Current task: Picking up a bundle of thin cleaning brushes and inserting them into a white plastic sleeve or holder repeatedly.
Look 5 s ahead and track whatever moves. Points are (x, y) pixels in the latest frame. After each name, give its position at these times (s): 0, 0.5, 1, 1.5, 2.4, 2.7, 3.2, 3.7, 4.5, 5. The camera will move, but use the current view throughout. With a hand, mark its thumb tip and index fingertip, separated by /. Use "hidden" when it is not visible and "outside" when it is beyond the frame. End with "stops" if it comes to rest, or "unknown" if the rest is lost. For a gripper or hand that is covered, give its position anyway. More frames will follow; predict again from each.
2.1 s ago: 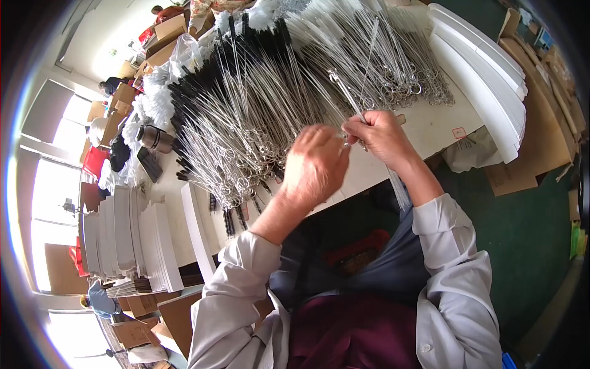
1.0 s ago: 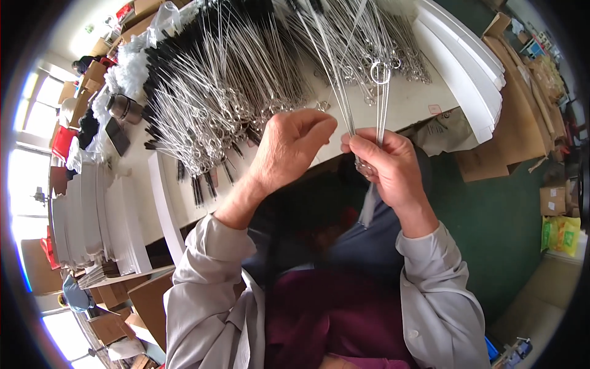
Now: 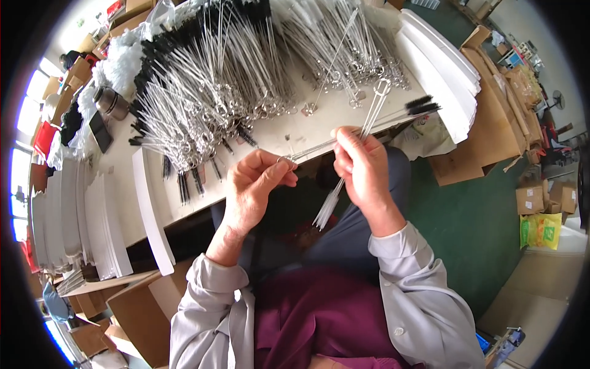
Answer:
bundle of white-bristled brushes: (355, 155) (364, 152) (355, 155) (345, 152) (309, 171) (292, 182) (292, 180) (282, 190) (270, 219) (273, 217)
bundle of black-bristled brushes: (355, 134) (349, 143) (344, 143) (339, 145) (295, 162) (277, 177) (278, 175) (268, 186) (243, 221) (243, 220)
long white cardboard sleeve: (149, 214) (149, 214) (149, 214) (149, 214) (149, 214) (149, 214) (149, 214) (144, 207) (133, 217) (142, 215)
left hand: (282, 163)/(287, 167) (287, 211)/(285, 212) (305, 212)/(315, 202) (318, 210)/(311, 229) (284, 159)/(279, 155) (265, 165)/(272, 163) (220, 198)/(207, 190) (162, 236)/(153, 235) (165, 208)/(166, 194) (165, 206)/(170, 194)
right hand: (344, 130)/(335, 135) (358, 124)/(345, 135) (346, 130)/(334, 145) (355, 120)/(333, 135) (299, 158)/(295, 174) (284, 179)/(289, 186) (282, 177)/(282, 179) (272, 188)/(274, 189) (263, 222)/(265, 217) (265, 220)/(267, 215)

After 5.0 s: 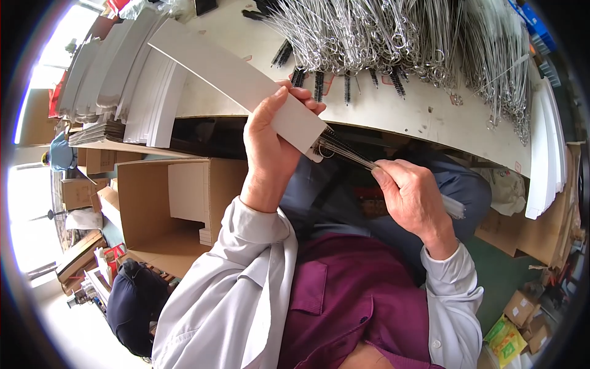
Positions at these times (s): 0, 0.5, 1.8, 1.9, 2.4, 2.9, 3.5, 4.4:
bundle of white-bristled brushes: (385, 173) (389, 169) (388, 160) (383, 160) (382, 165) (376, 164) (380, 171) hidden
long white cardboard sleeve: (240, 85) (284, 114) (324, 179) (321, 179) (319, 181) (321, 183) (319, 188) (342, 184)
left hand: (277, 90)/(286, 82) (327, 117)/(348, 115) (348, 186)/(341, 166) (345, 187)/(337, 167) (349, 185)/(340, 168) (347, 185)/(340, 167) (343, 191)/(340, 171) (357, 198)/(349, 161)
right hand: (377, 171)/(379, 167) (350, 168)/(375, 126) (389, 159)/(387, 147) (392, 160)/(385, 137) (400, 150)/(395, 138) (392, 161)/(388, 155) (391, 160)/(387, 160) (363, 187)/(372, 163)

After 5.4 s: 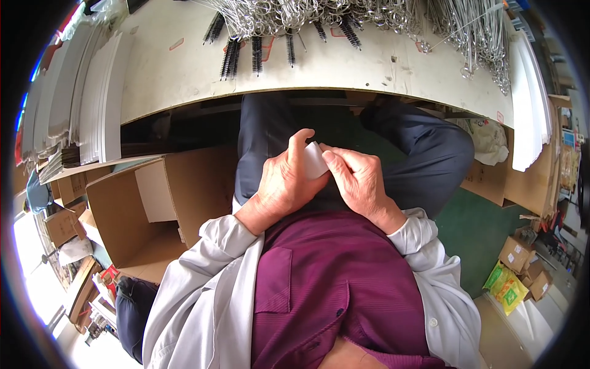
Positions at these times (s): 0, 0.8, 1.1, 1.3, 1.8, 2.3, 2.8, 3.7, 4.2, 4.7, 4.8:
long white cardboard sleeve: (309, 164) (309, 160) (305, 156) (303, 156) (290, 163) (104, 114) (117, 68) (118, 82) stops
long white cardboard sleeve: hidden hidden hidden hidden hidden hidden hidden (521, 100) (417, 54) (312, 101) (318, 93)
left hand: (325, 170)/(309, 137) (325, 166)/(311, 138) (320, 164)/(306, 135) (317, 165)/(303, 135) (316, 177)/(299, 141) (144, 106)/(134, 101) (121, 87)/(107, 71) (213, 83)/(203, 65) (321, 129)/(341, 83) (346, 119)/(359, 72) (340, 116)/(351, 68)
right hand: (322, 158)/(322, 146) (323, 147)/(325, 153) (314, 157)/(316, 134) (312, 164)/(313, 136) (325, 146)/(320, 129) (344, 87)/(342, 83) (409, 95)/(410, 92) (513, 144)/(529, 139) (454, 128)/(474, 102) (390, 118)/(400, 84) (402, 112)/(422, 84)

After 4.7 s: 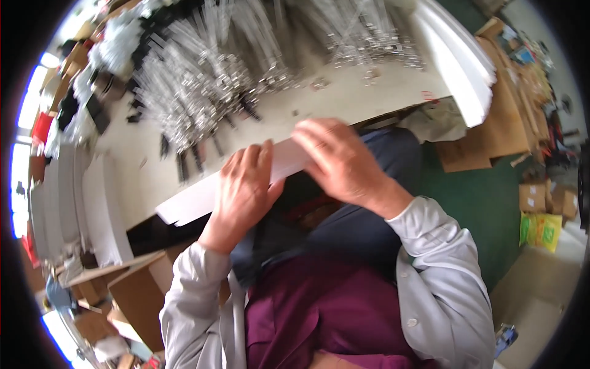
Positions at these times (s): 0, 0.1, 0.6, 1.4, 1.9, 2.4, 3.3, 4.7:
long white cardboard sleeve: (242, 182) (245, 174) (235, 193) (236, 188) (243, 195) (256, 184) (257, 143) (266, 149)
left hand: (278, 181)/(268, 141) (274, 180)/(262, 141) (269, 187)/(262, 153) (271, 186)/(267, 151) (281, 189)/(272, 161) (267, 196)/(255, 163) (278, 149)/(264, 123) (239, 180)/(237, 149)
right hand: (308, 165)/(297, 136) (315, 155)/(315, 125) (300, 167)/(306, 151) (305, 154)/(300, 164) (300, 184)/(280, 152) (296, 180)/(279, 151) (319, 129)/(299, 106) (323, 136)/(310, 109)

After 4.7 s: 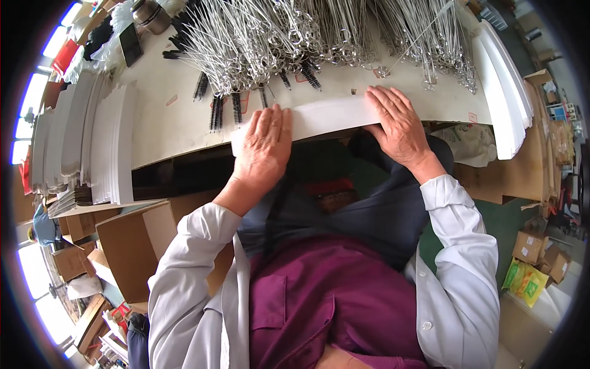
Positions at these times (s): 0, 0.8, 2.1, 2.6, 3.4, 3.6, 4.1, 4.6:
long white cardboard sleeve: (313, 118) (289, 177) (310, 183) (308, 188) (310, 191) (306, 189) (299, 188) (190, 183)
left hand: (275, 141)/(284, 109) (308, 184)/(295, 158) (324, 195)/(315, 169) (326, 194)/(309, 161) (326, 198)/(309, 179) (323, 196)/(307, 173) (315, 194)/(302, 170) (206, 166)/(182, 153)
right hand: (371, 123)/(369, 93) (332, 161)/(330, 135) (324, 184)/(326, 165) (318, 178)/(317, 173) (323, 174)/(324, 180) (318, 184)/(318, 171) (308, 190)/(307, 169) (368, 103)/(371, 99)

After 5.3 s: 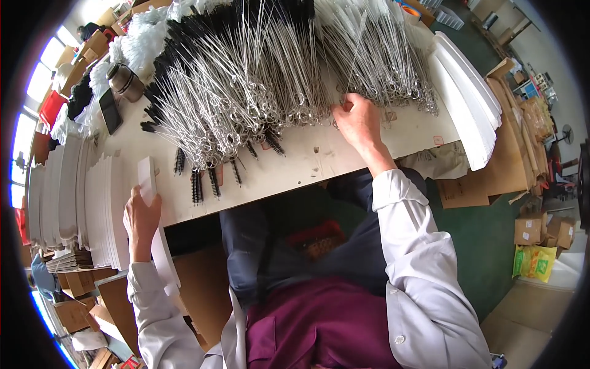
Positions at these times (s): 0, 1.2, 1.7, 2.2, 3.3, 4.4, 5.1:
long white cardboard sleeve: (155, 221) (141, 199) stops
bundle of white-bristled brushes: (348, 74) (368, 125) (380, 128) (378, 140) (354, 204) (350, 179) (290, 119)
bundle of black-bristled brushes: hidden hidden hidden hidden hidden (255, 47) (231, 50)
left hand: (155, 195)/(138, 186) (148, 199)/(132, 183) (137, 186)/(126, 175) (269, 206)/(265, 187) (296, 177)/(303, 186) (258, 117)/(252, 116) (209, 99)/(206, 99)
right hand: (337, 106)/(342, 101) (370, 154)/(372, 158) (364, 167)/(364, 175) (352, 171)/(350, 171) (370, 220)/(355, 230) (344, 166)/(333, 180) (278, 69)/(266, 81)

